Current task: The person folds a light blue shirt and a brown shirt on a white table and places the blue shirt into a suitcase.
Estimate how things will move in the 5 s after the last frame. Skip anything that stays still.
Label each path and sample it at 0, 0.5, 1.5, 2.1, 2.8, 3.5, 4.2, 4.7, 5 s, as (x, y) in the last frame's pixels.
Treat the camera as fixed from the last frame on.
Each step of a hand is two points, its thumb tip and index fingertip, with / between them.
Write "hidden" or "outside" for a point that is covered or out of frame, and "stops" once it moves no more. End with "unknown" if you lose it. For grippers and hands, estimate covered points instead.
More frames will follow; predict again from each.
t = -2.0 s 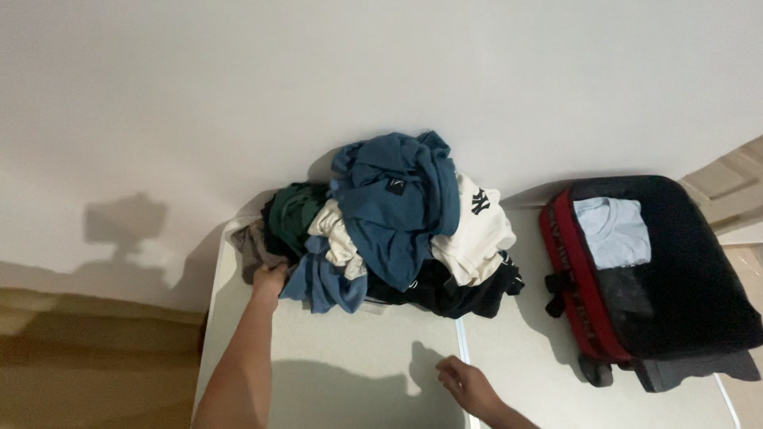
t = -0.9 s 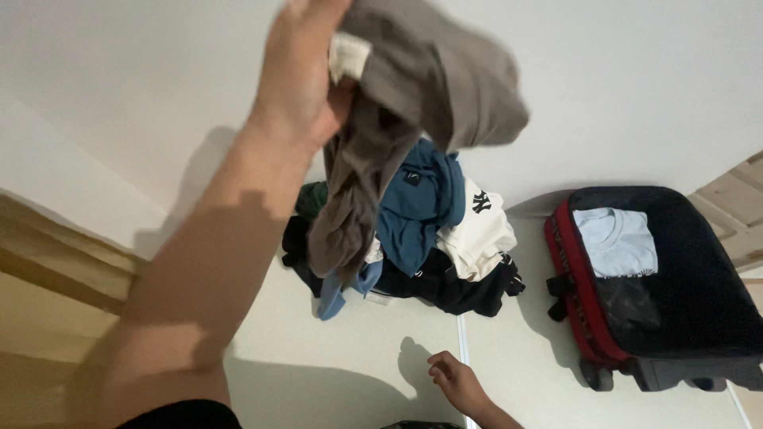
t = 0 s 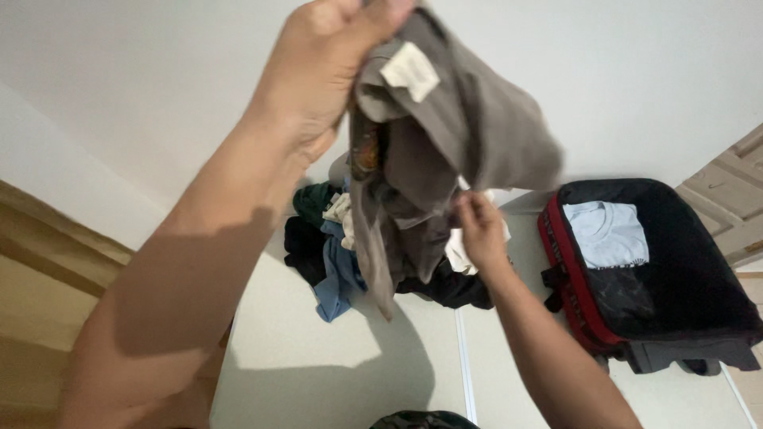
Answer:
brown t-shirt: (435, 161) (419, 223) (398, 201) (401, 202) (387, 180) (417, 277) (399, 337) (402, 349) (394, 344)
left hand: (393, 0)/(407, 20) (292, 148)/(295, 170) (327, 271)/(318, 266) (307, 250)/(300, 252) (225, 195)/(230, 159) (130, 180)/(119, 176) (280, 272)/(276, 271) (299, 324)/(286, 313) (265, 303)/(255, 306)
right hand: (464, 203)/(457, 197) (578, 152)/(573, 159) (448, 313)/(446, 297) (454, 302)/(460, 280) (606, 195)/(593, 195) (713, 168)/(707, 166) (530, 266)/(525, 268) (495, 317)/(499, 315) (505, 307)/(504, 323)

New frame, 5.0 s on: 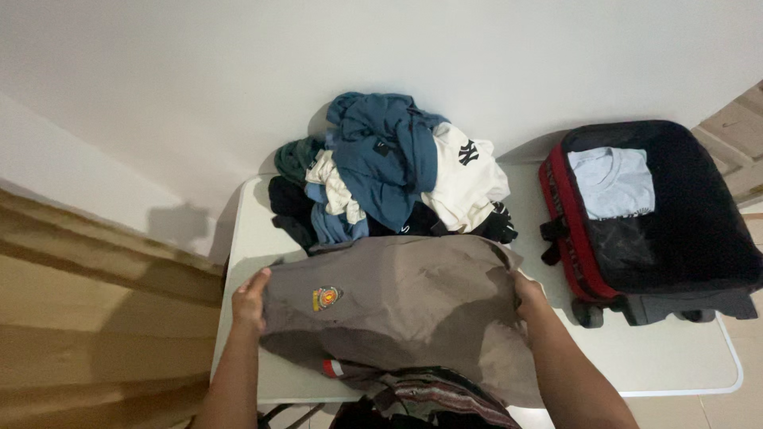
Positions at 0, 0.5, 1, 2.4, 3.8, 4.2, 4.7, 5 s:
brown t-shirt: (399, 307) (404, 307) (403, 291) (387, 98) (400, 285) stops
left hand: (269, 272)/(261, 276) (263, 273)/(261, 270) (241, 234)/(240, 240) (117, 74)/(118, 81) (274, 362)/(275, 360) (281, 371)/(278, 359) stops
right hand: (513, 268)/(513, 284) (533, 266)/(535, 271) (569, 214)/(562, 215) (678, 79)/(680, 66) (552, 327)/(556, 314) (545, 334)/(559, 321) stops

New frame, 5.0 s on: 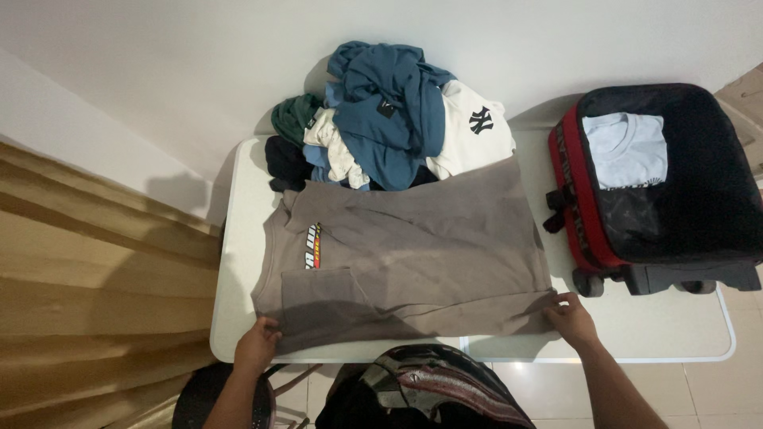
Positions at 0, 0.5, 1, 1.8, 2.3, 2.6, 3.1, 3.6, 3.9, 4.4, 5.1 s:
brown t-shirt: (405, 260) (408, 253) (409, 253) (409, 261) (408, 243) (407, 253) (409, 259) (409, 260) stops
left hand: (279, 334)/(274, 325) (274, 290)/(275, 284) (278, 292)/(272, 292) (287, 322)/(284, 308) (333, 223)/(331, 216) (313, 254)/(308, 256) (313, 296)/(302, 284) (313, 287)/(306, 278) (308, 301)/(296, 291) (304, 308)/(295, 295) (305, 299)/(292, 288)
right hand: (545, 310)/(557, 297) (559, 285)/(560, 275) (561, 289)/(559, 279) (552, 302)/(557, 293) (491, 211)/(487, 208) (494, 236)/(503, 237) (501, 269)/(512, 276) (508, 272)/(514, 247) (530, 271)/(544, 253) (508, 272)/(517, 251) (520, 269)/(525, 258)

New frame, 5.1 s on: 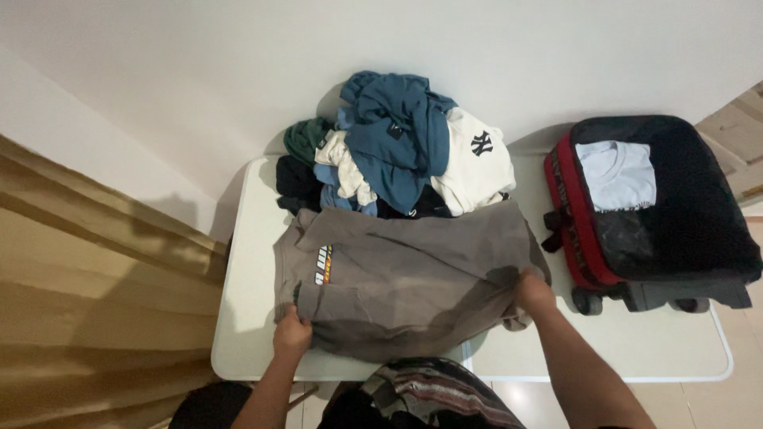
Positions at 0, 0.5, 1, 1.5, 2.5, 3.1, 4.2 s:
left hand: (305, 315)/(293, 304) (289, 303)/(276, 299) (304, 329)/(292, 324) (300, 319)/(286, 313) (286, 309)/(282, 308) (290, 328)/(284, 326) (300, 331)/(292, 317)
right hand: (519, 287)/(523, 276) (534, 278)/(544, 270) (527, 298)/(537, 293) (519, 299)/(531, 293) (555, 295)/(562, 297) (542, 296)/(557, 285) (365, 195)/(374, 191)

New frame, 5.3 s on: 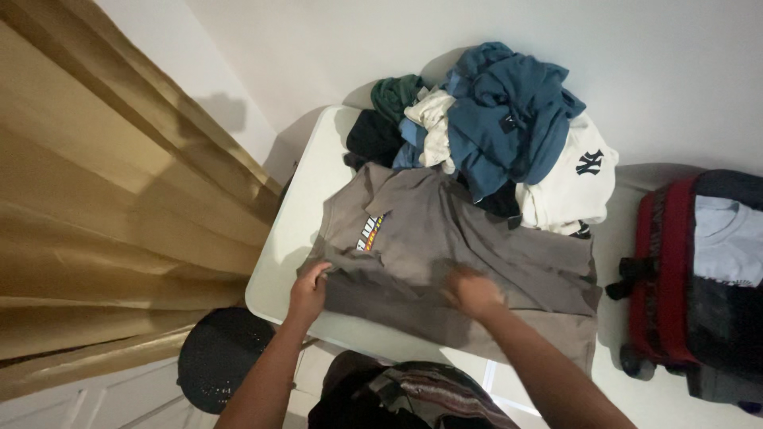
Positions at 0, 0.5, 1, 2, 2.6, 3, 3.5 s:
left hand: (325, 278)/(328, 266) (330, 288)/(325, 263) (318, 285)/(312, 262) (309, 290)/(298, 276) (307, 288)/(306, 273) stops
right hand: (442, 297)/(454, 288) (375, 263)/(375, 248) (431, 275)/(445, 262) (577, 344)/(584, 343) (584, 347)/(593, 351) (579, 365)/(590, 368) (588, 373)/(598, 370)

